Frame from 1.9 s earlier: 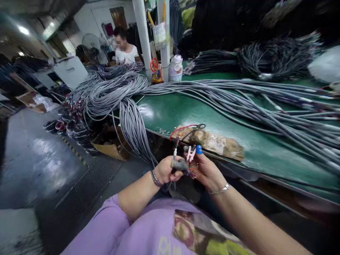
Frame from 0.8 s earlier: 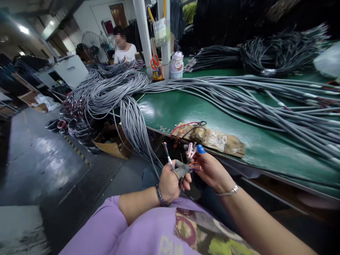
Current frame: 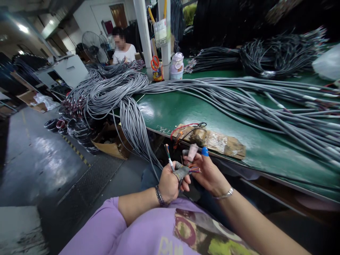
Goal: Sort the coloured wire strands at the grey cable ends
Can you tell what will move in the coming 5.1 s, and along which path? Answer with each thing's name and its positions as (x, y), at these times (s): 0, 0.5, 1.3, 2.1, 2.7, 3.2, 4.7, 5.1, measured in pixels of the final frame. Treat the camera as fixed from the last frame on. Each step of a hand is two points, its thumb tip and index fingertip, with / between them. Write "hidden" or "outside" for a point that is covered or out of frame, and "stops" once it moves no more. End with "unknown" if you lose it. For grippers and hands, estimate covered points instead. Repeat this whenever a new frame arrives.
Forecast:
grey cable ends with coloured wire strands: (179, 172) (181, 180) (182, 171) (183, 171) (177, 169) (181, 169) (184, 180) (178, 174)
left hand: (189, 167)/(184, 173) (197, 181)/(190, 186) (193, 165)/(189, 171) (195, 166)/(190, 173) (186, 162)/(183, 169) (191, 163)/(187, 170) (201, 186)/(193, 194) (190, 170)/(187, 177)
right hand: (204, 147)/(190, 155) (188, 175)/(189, 177) (196, 148)/(190, 156) (198, 144)/(189, 151) (197, 147)/(190, 153) (197, 147)/(188, 152) (185, 176)/(188, 181) (193, 172)/(192, 173)

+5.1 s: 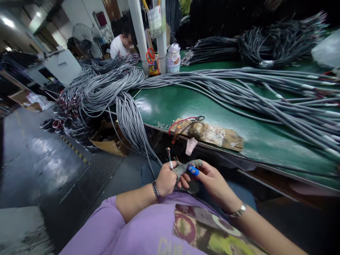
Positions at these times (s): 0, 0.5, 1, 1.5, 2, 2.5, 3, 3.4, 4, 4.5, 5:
left hand: (188, 165)/(186, 171) (187, 169)/(188, 176) (188, 169)/(186, 177) (186, 166)/(184, 174) (182, 164)/(181, 172) (186, 168)/(184, 178) (188, 172)/(184, 180) (181, 161)/(180, 169) (187, 165)/(185, 174) (184, 164)/(184, 173) (189, 160)/(189, 169)
right hand: (191, 166)/(191, 167) (190, 155)/(187, 165) (182, 165)/(185, 169) (183, 161)/(187, 168) (186, 159)/(186, 164) (193, 152)/(195, 156) (178, 165)/(181, 170) (183, 161)/(189, 167) (180, 160)/(183, 163) (197, 150)/(197, 156) (198, 140)/(188, 151)

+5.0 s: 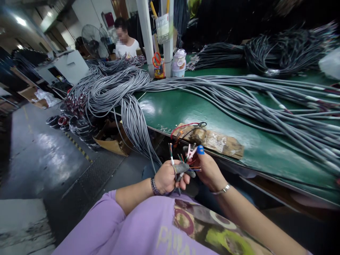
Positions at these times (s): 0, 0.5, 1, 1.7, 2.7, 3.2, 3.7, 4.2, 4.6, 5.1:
grey cable ends with coloured wire strands: (178, 167) (178, 168) (179, 168) (178, 169) (176, 167) (176, 169) (176, 171) (177, 167) (179, 168) (182, 177)
left hand: (190, 164)/(189, 173) (190, 166)/(189, 176) (191, 166)/(190, 175) (189, 164)/(189, 172) (186, 160)/(187, 169) (186, 163)/(185, 173) (186, 165)/(185, 173) (186, 160)/(185, 169) (189, 163)/(187, 170) (198, 181)/(189, 189)
right hand: (200, 146)/(189, 155) (197, 146)/(187, 152) (195, 144)/(187, 149) (195, 146)/(188, 151) (195, 145)/(188, 151) (200, 147)/(191, 155) (199, 147)/(190, 153) (194, 146)/(190, 152) (196, 146)/(189, 152) (183, 171)/(184, 174)

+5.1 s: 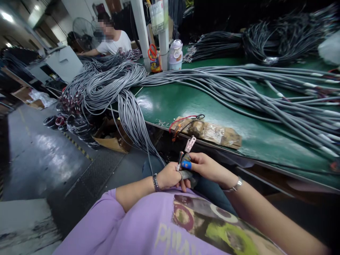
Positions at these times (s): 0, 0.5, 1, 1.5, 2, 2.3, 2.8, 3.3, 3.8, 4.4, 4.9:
grey cable ends with coloured wire strands: (181, 170) (179, 166) (171, 163) (169, 160) (174, 162) (174, 163) (171, 160) (179, 159) (180, 160) (176, 161) (179, 160)
left hand: (197, 173)/(189, 181) (192, 163)/(189, 172) (181, 157)/(181, 166) (175, 154)/(176, 161) (183, 157)/(181, 166) (184, 159)/(181, 168) (178, 154)/(180, 162) (189, 154)/(189, 161) (190, 155)/(188, 163) (184, 154)/(184, 163) (188, 155)/(187, 163)
right hand: (182, 164)/(183, 167) (188, 160)/(189, 164) (179, 154)/(183, 158) (180, 159)/(186, 162) (186, 153)/(183, 156) (181, 157)/(183, 159) (196, 146)/(189, 153) (198, 139)/(187, 150) (194, 137)/(186, 144) stops

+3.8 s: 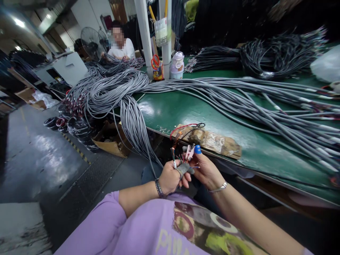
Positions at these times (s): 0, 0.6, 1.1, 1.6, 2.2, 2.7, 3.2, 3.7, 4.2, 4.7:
grey cable ends with coloured wire strands: (180, 167) (176, 168) (179, 167) (175, 169) (178, 165) (178, 165) (178, 165) (175, 170) (173, 169) (177, 173)
left hand: (191, 163)/(188, 171) (184, 162)/(184, 170) (189, 163)/(187, 171) (184, 165)/(183, 171) (187, 159)/(186, 166) (187, 159)/(185, 165) (187, 161)/(184, 167) (185, 167)/(181, 172) (182, 166)/(179, 171) (187, 172)/(184, 177)
right hand: (194, 145)/(187, 152) (195, 146)/(187, 151) (196, 145)/(187, 150) (204, 147)/(189, 153) (197, 149)/(191, 156) (196, 144)/(186, 149) (196, 143)/(186, 148) (187, 162)/(185, 166) (191, 163)/(187, 165) (187, 161)/(187, 164)

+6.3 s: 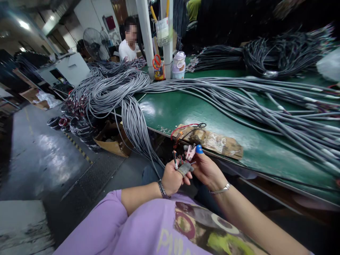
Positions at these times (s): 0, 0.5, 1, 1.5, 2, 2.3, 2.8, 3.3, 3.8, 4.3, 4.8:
grey cable ends with coloured wire strands: (181, 166) (176, 165) (179, 166) (176, 166) (164, 165) (153, 168) (172, 181) (185, 184) (183, 182) (179, 175) (177, 177)
left hand: (192, 163)/(189, 168) (184, 162)/(182, 168) (184, 163)/(183, 168) (183, 165)/(180, 168) (169, 155)/(177, 158) (157, 156)/(165, 157) (174, 183)/(187, 179) (189, 184)/(188, 191) (194, 188)/(188, 186) (185, 174)/(183, 178) (189, 183)/(181, 180)
right hand: (197, 145)/(183, 154) (195, 144)/(188, 148) (197, 143)/(187, 149) (201, 148)/(189, 155) (211, 163)/(205, 165) (216, 177)/(216, 177) (186, 204)/(187, 204) (190, 183)/(188, 181) (187, 181)/(191, 183) (188, 175)/(192, 183) (177, 175)/(182, 177)

